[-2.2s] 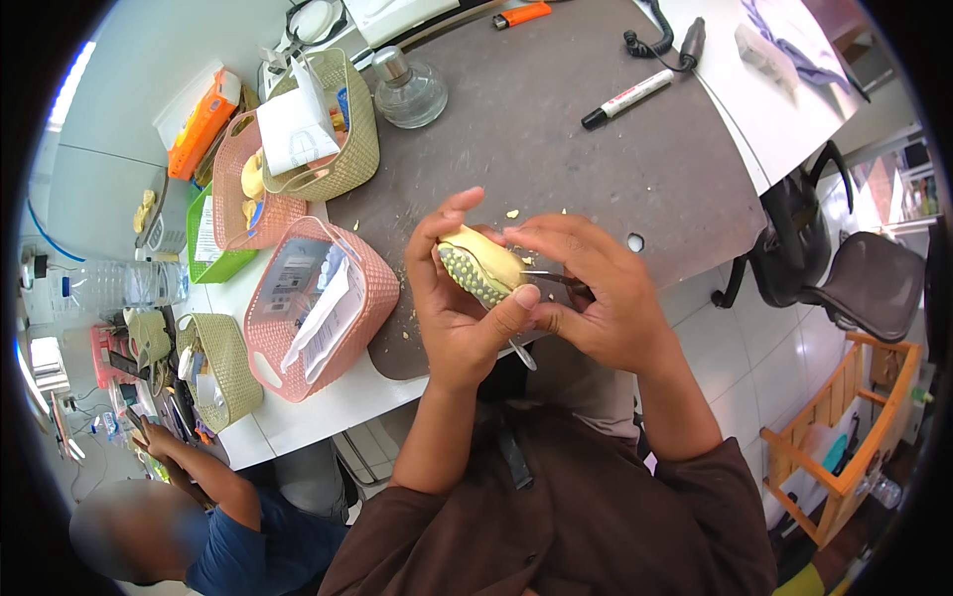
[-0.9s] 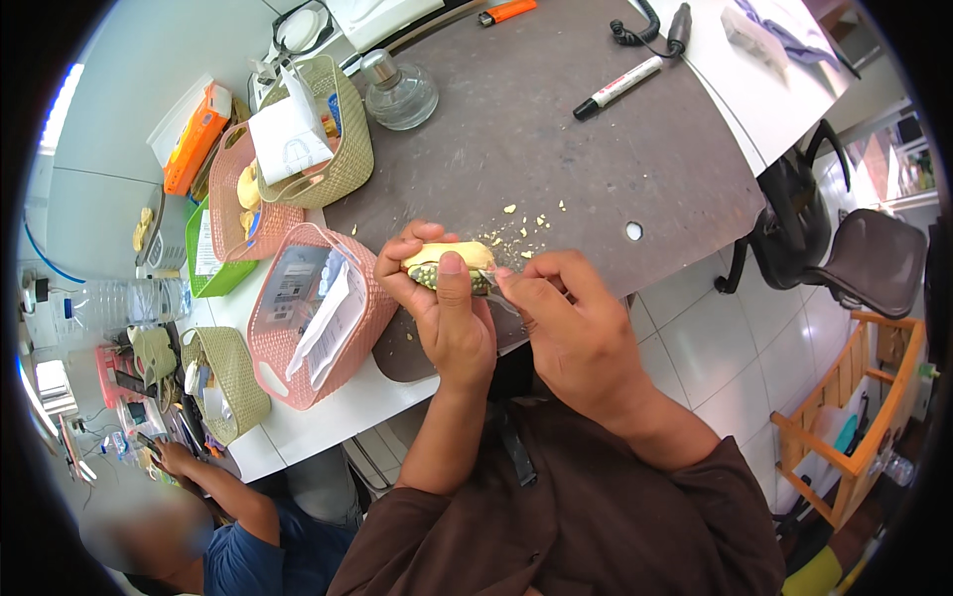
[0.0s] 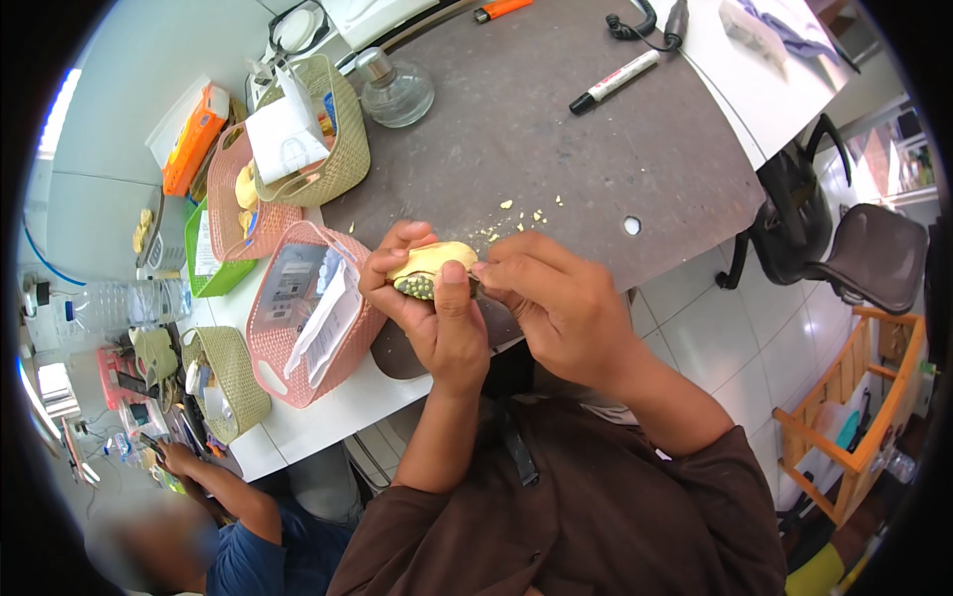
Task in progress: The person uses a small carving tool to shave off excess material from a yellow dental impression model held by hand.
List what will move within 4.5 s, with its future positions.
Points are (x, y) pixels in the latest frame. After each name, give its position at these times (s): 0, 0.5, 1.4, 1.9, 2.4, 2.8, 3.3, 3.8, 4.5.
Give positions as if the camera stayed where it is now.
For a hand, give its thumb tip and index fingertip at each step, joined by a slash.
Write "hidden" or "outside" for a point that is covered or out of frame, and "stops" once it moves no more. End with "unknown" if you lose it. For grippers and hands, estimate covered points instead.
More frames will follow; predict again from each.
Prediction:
yellow dental model in metal impression tray: (435, 268) (437, 269) (438, 262) (472, 257) (510, 234) (461, 244) (460, 251) (465, 250) (443, 252)
small metal carving knife: (476, 277) (487, 277) (533, 260) (591, 282) (627, 294) (578, 256) (502, 266) (490, 258) (465, 260)
left hand: (447, 266)/(395, 254) (446, 272)/(395, 251) (468, 264)/(394, 240) (541, 254)/(436, 274) (463, 299)/(415, 240) (402, 234)/(443, 209) (394, 253)/(430, 218) (407, 252)/(435, 217) (380, 264)/(413, 224)
right hand: (501, 292)/(492, 280) (503, 287)/(508, 278) (524, 298)/(531, 257) (529, 300)/(519, 232) (553, 253)/(544, 208) (546, 251)/(524, 201) (550, 299)/(524, 271) (519, 296)/(509, 264) (495, 295)/(489, 266)

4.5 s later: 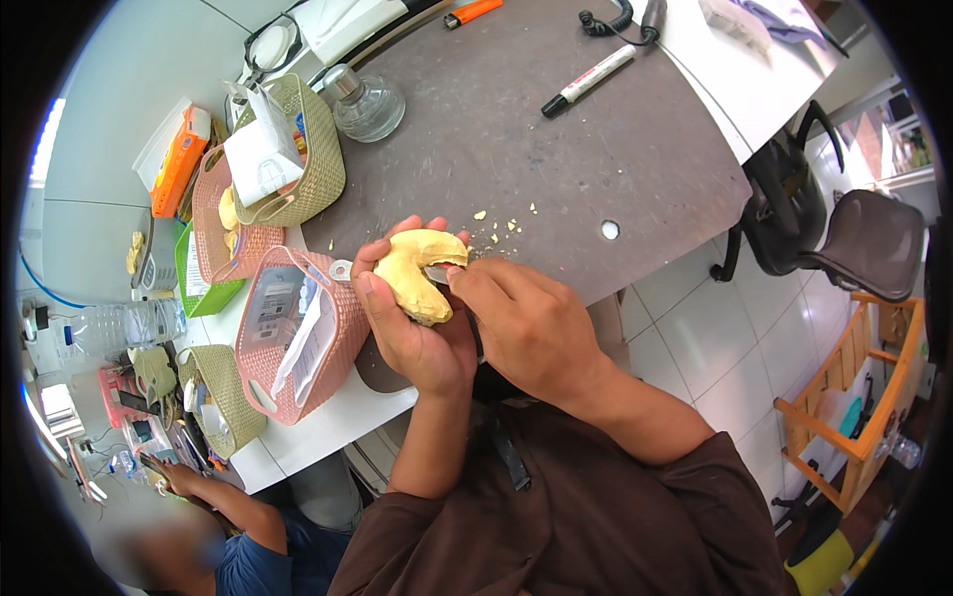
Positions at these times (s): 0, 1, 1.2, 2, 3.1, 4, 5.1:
yellow dental model in metal impression tray: (417, 268) (426, 256) (439, 252) (447, 261) (447, 264) hidden (440, 267)
small metal carving knife: (439, 274) (485, 290) (478, 307) (465, 284) (464, 280) (468, 277) (458, 273)
left hand: (355, 284)/(386, 241) (360, 266)/(398, 221) (362, 262)/(404, 207) (387, 251)/(442, 219) (388, 259)/(445, 224) unknown
right hand: (471, 308)/(463, 279) (520, 316)/(508, 302) (520, 330)/(506, 315) (514, 313)/(497, 300) (513, 298)/(492, 289) (505, 307)/(494, 270) (506, 306)/(482, 281)

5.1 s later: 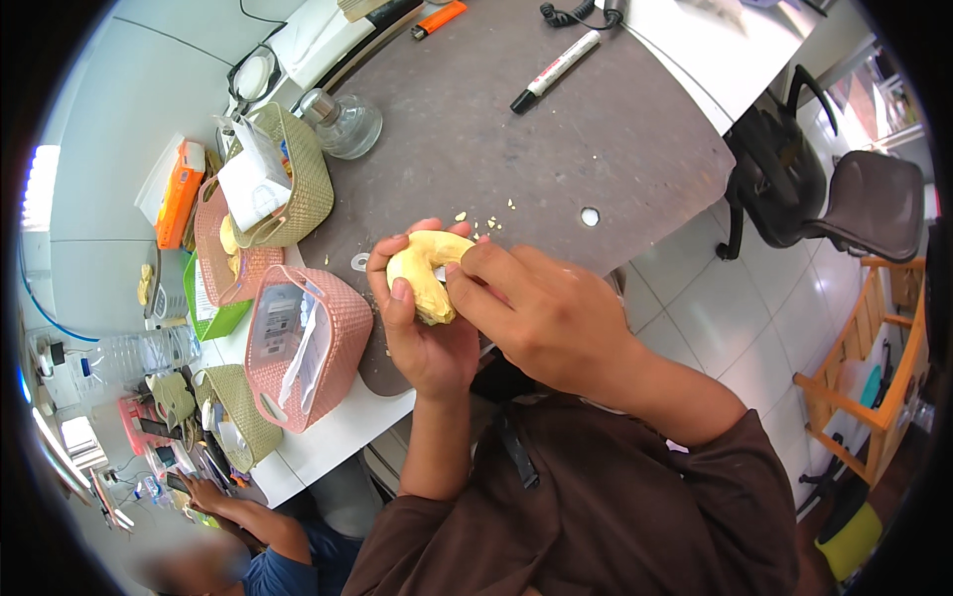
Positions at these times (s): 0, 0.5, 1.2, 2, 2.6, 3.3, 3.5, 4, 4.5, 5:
yellow dental model in metal impression tray: (424, 270) (419, 272) (452, 265) (431, 240) (450, 223) (429, 266) (429, 266) (420, 269) (419, 267) (443, 277)
small metal carving knife: (442, 274) (440, 275) (484, 269) (519, 239) (544, 220) (472, 280) (474, 275) (459, 277) (463, 273) (538, 283)
left hand: (388, 286)/(401, 238) (378, 297)/(387, 241) (419, 277)/(422, 223) (443, 259)/(348, 230) (416, 246)/(365, 187) (417, 277)/(395, 231) (434, 275)/(398, 236) (432, 276)/(387, 242) (430, 272)/(386, 230) (497, 283)/(387, 226)
right hand: (493, 301)/(466, 279) (468, 305)/(466, 283) (509, 292)/(498, 271) (531, 264)/(533, 244) (497, 257)/(491, 201) (516, 297)/(489, 277) (518, 293)/(490, 275) (501, 290)/(476, 275) (499, 286)/(475, 267) (521, 299)/(520, 272)

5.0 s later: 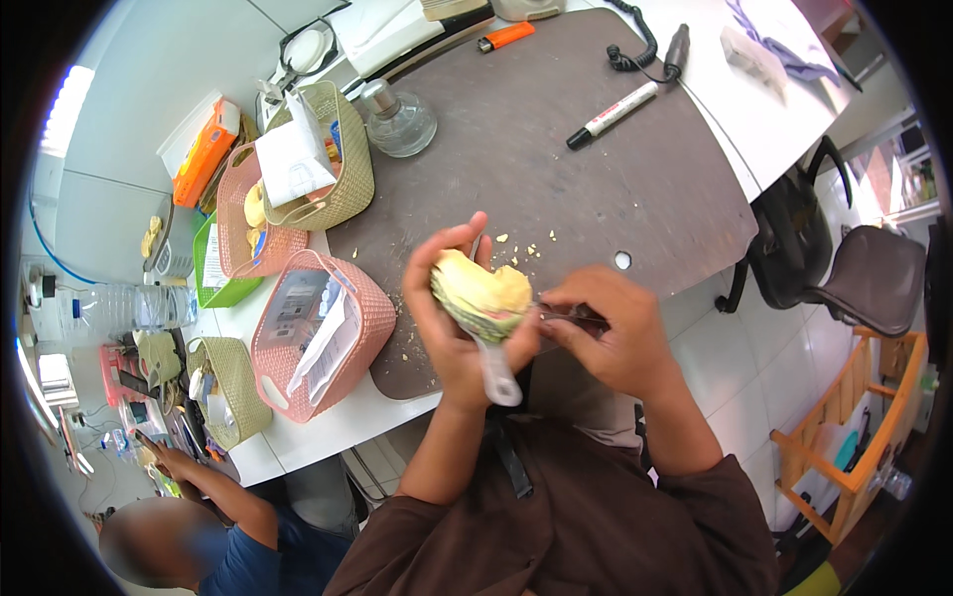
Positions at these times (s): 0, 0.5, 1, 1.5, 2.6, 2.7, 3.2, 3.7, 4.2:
yellow dental model in metal impression tray: (481, 295) (522, 283) (565, 252) (539, 301) (477, 274) (475, 273) (485, 275) (469, 267) (483, 267)
small metal carving knife: (566, 314) (582, 285) (639, 271) (616, 327) (535, 286) (532, 287) (527, 289) (535, 277) (515, 286)
left hand: (530, 309)/(434, 235) (579, 317)/(472, 262) (537, 287)/(476, 215) (503, 343)/(507, 230) (444, 274)/(449, 232) (445, 275)/(449, 233) (476, 278)/(464, 237) (425, 279)/(435, 224) (476, 282)/(447, 233)
right hand: (547, 326)/(551, 301) (526, 342)/(533, 260) (573, 309)/(573, 224) (553, 320)/(549, 293) (572, 304)/(544, 283) (574, 304)/(544, 285) (569, 298)/(536, 283) (568, 294)/(547, 278) (553, 301)/(529, 285)

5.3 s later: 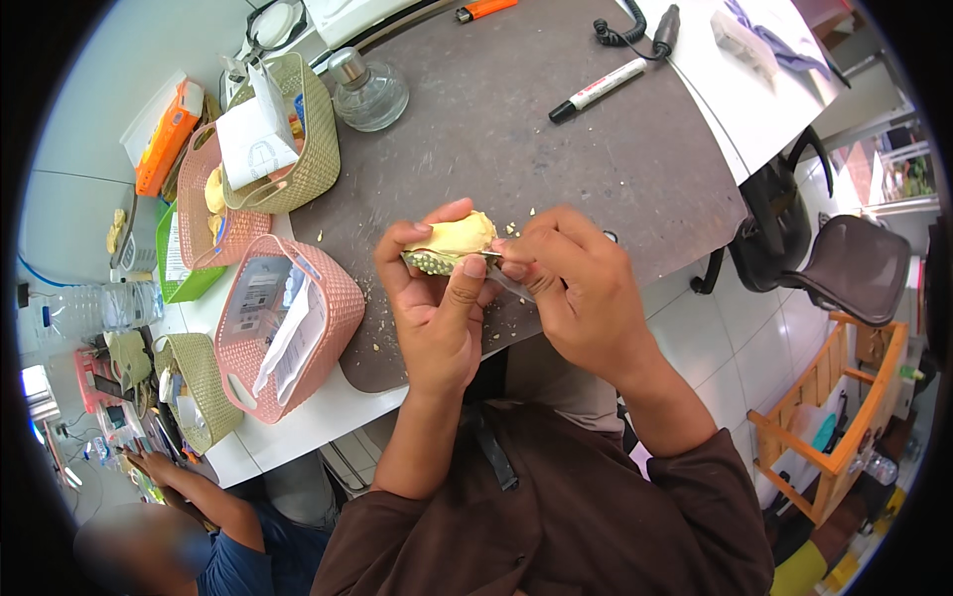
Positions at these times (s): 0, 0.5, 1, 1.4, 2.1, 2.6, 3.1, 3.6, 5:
yellow dental model in metal impression tray: (450, 244) (438, 237) (429, 247) (439, 254) (434, 247) (430, 248) (433, 248) (423, 253) (421, 269)
small metal carving knife: (491, 255) (481, 261) (511, 260) (482, 273) (472, 260) (471, 257) (475, 258) (482, 259) (487, 282)
left hand: (470, 260)/(418, 225) (443, 251)/(400, 203) (386, 258)/(397, 207) (402, 258)/(401, 217) (415, 248)/(397, 219) (415, 244)/(394, 215) (416, 247)/(395, 215) (389, 252)/(388, 218) (358, 256)/(388, 207)
right hand: (523, 266)/(503, 252) (507, 281)/(500, 260) (528, 296)/(506, 262) (538, 299)/(503, 267) (521, 291)/(488, 261) (511, 282)/(490, 259) (507, 272)/(497, 255) (523, 273)/(508, 253) (528, 298)/(519, 280)

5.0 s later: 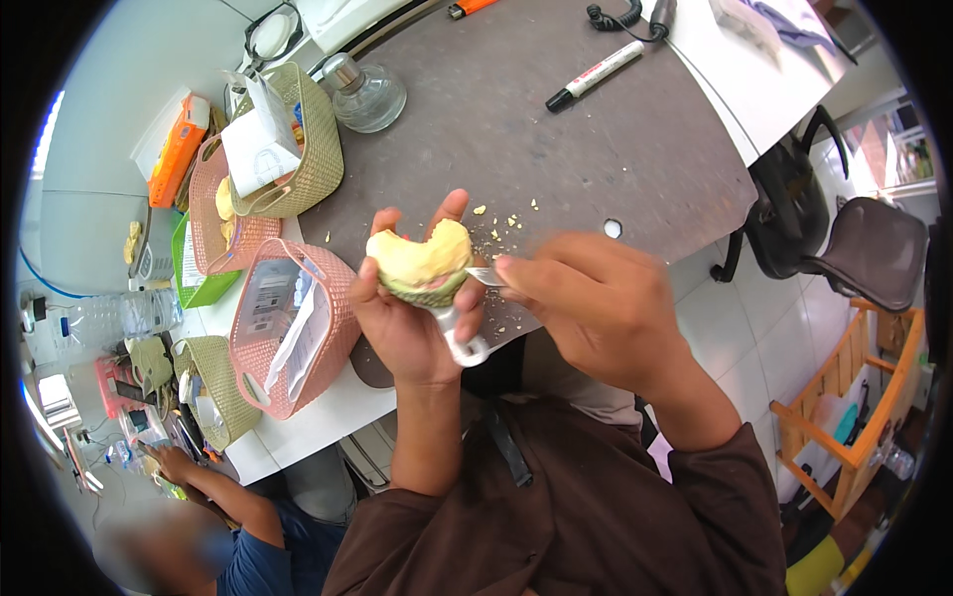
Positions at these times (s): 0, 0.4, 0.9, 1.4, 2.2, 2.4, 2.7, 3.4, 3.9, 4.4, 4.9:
yellow dental model in metal impression tray: (423, 265) (425, 266) (421, 263) (423, 263) (420, 260) (424, 261) (426, 261) (423, 262) (408, 259) (442, 254) (440, 255)
small metal carving knife: (485, 276) (467, 291) (465, 277) (471, 274) (475, 277) (465, 278) (468, 274) (467, 269) (473, 269) (483, 274) (484, 276)
left hand: (360, 255)/(387, 206) (364, 249)/(405, 203) (362, 249)/(400, 212) (364, 251)/(400, 212) (361, 246)/(407, 203) (363, 246)/(414, 207) (367, 248)/(417, 213) (362, 251)/(398, 209) (355, 245)/(386, 194) (370, 241)/(440, 195) (371, 250)/(421, 204)
right hand: (528, 290)/(518, 273) (514, 305)/(484, 283) (511, 294)/(482, 273) (490, 287)/(488, 276) (520, 294)/(499, 272) (511, 300)/(487, 277) (518, 299)/(489, 274) (494, 287)/(486, 274) (517, 284)/(506, 270) (529, 289)/(498, 269) (532, 290)/(500, 270)

